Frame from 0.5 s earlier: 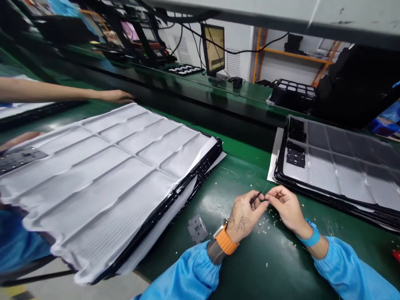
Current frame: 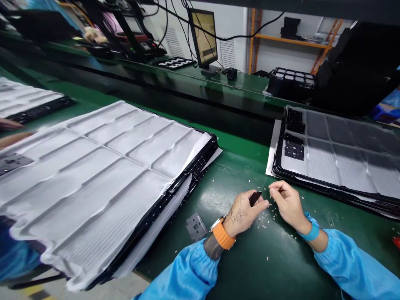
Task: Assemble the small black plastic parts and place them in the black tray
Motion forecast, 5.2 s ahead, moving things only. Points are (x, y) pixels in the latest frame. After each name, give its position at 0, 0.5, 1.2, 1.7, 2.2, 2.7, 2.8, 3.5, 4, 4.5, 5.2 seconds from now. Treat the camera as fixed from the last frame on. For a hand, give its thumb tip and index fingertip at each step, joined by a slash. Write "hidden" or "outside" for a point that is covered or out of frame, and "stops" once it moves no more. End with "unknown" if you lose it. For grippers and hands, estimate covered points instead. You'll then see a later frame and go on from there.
small black plastic plate: (255, 197) (252, 193) (254, 199) (249, 198) (250, 202) (251, 202) (251, 202) (256, 196) (250, 204) stops
right hand: (271, 188)/(270, 188) (265, 199)/(263, 192) (267, 204)/(261, 200) (262, 209)/(252, 204) (262, 212)/(253, 209) (261, 213)/(256, 215) (261, 213)/(257, 214) (271, 194)/(268, 194) (261, 211)/(252, 204) (259, 215)/(249, 210) (262, 214)/(252, 206)

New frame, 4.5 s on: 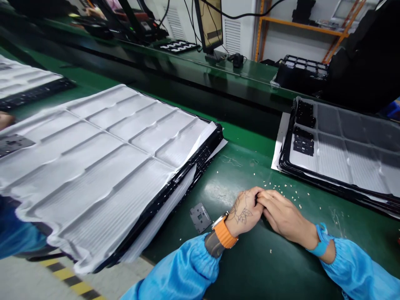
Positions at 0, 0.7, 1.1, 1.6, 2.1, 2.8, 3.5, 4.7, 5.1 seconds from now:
small black plastic plate: (256, 199) (256, 199) (257, 199) (263, 189) (266, 190) (265, 190) (268, 193) (264, 195) (260, 193)
left hand: (259, 203)/(268, 196) (264, 200)/(268, 189) (262, 201)/(268, 191) (264, 192)/(264, 183) (263, 193)/(265, 189) (264, 192)/(265, 186) (267, 195)/(268, 189) (259, 187)/(262, 189) (260, 190)/(261, 185)
right hand: (265, 209)/(255, 204) (269, 209)/(259, 200) (267, 207)/(257, 204) (278, 185)/(275, 182) (272, 191)/(268, 185) (274, 188)/(268, 185) (276, 186)/(273, 190) (270, 192)/(269, 193) (273, 194)/(268, 197)

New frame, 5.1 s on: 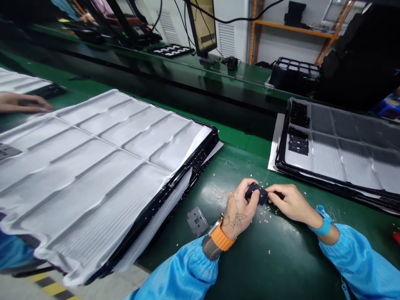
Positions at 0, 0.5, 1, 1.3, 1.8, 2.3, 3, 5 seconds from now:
small black plastic plate: (257, 194) (260, 200) (267, 206) (267, 197) (300, 153) stops
small black plastic plate: hidden hidden hidden hidden hidden hidden (256, 186) (249, 193)
left hand: (257, 191)/(257, 186) (261, 198)/(263, 189) (264, 208)/(268, 191) (268, 204)/(268, 182) (264, 139)/(256, 134) (271, 136)/(266, 134) (265, 190)/(262, 182) (254, 195)/(255, 196)
right hand: (269, 195)/(265, 198) (271, 203)/(270, 207) (273, 202)/(275, 207) (274, 195)/(271, 198) (306, 146)/(299, 146) (304, 145)/(302, 148) (267, 182)/(265, 180) unknown

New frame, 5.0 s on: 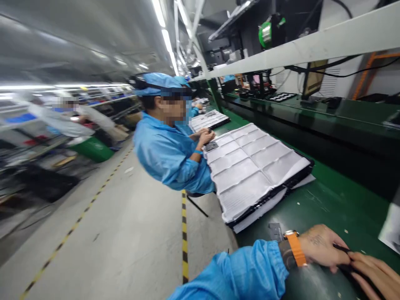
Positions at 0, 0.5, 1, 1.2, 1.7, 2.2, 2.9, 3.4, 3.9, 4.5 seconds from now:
small black plastic plate: (346, 257) (343, 247) (341, 238) (346, 240) (353, 246) (347, 253) (350, 254) (352, 254) (365, 264) (367, 267)

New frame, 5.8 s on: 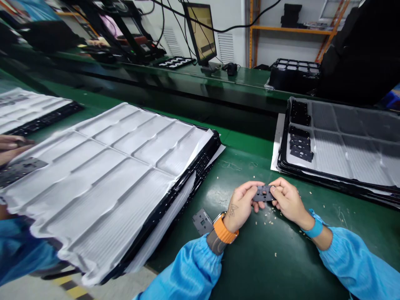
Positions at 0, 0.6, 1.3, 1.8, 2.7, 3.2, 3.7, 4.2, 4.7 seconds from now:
small black plastic plate: (264, 194) (260, 188) (260, 196) (265, 204) (303, 160) stops
small black plastic plate: hidden hidden hidden hidden hidden hidden (258, 120) (265, 191) (263, 196)
left hand: (258, 186)/(264, 187) (260, 186)/(256, 177) (260, 196)/(263, 186) (264, 204)/(267, 192) (264, 179)/(265, 174) unknown
right hand: (271, 187)/(270, 190) (268, 188)/(267, 187) (272, 202)/(275, 208) (272, 196)/(271, 201) (304, 156)/(300, 155) (305, 187)/(299, 196) (290, 185)/(283, 191) (278, 187)/(273, 180) (276, 204)/(273, 196)

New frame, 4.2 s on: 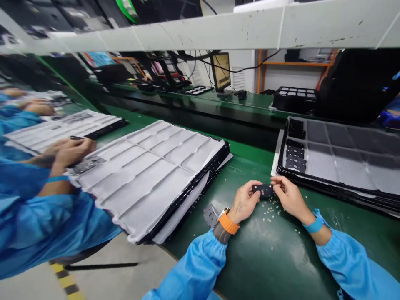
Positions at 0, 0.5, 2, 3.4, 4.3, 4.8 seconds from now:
small black plastic plate: (264, 191) (262, 193) (258, 199) (259, 205) (260, 199) (260, 204)
left hand: (260, 193)/(263, 186) (264, 191)/(266, 191) (261, 197)/(265, 196) (263, 207)/(270, 203) (268, 200)/(271, 198) (266, 206)/(271, 203)
right hand: (275, 187)/(271, 182) (272, 200)/(270, 193) (269, 206)/(264, 203) (265, 211)/(258, 205) (271, 208)/(268, 199) (268, 213)/(260, 207)

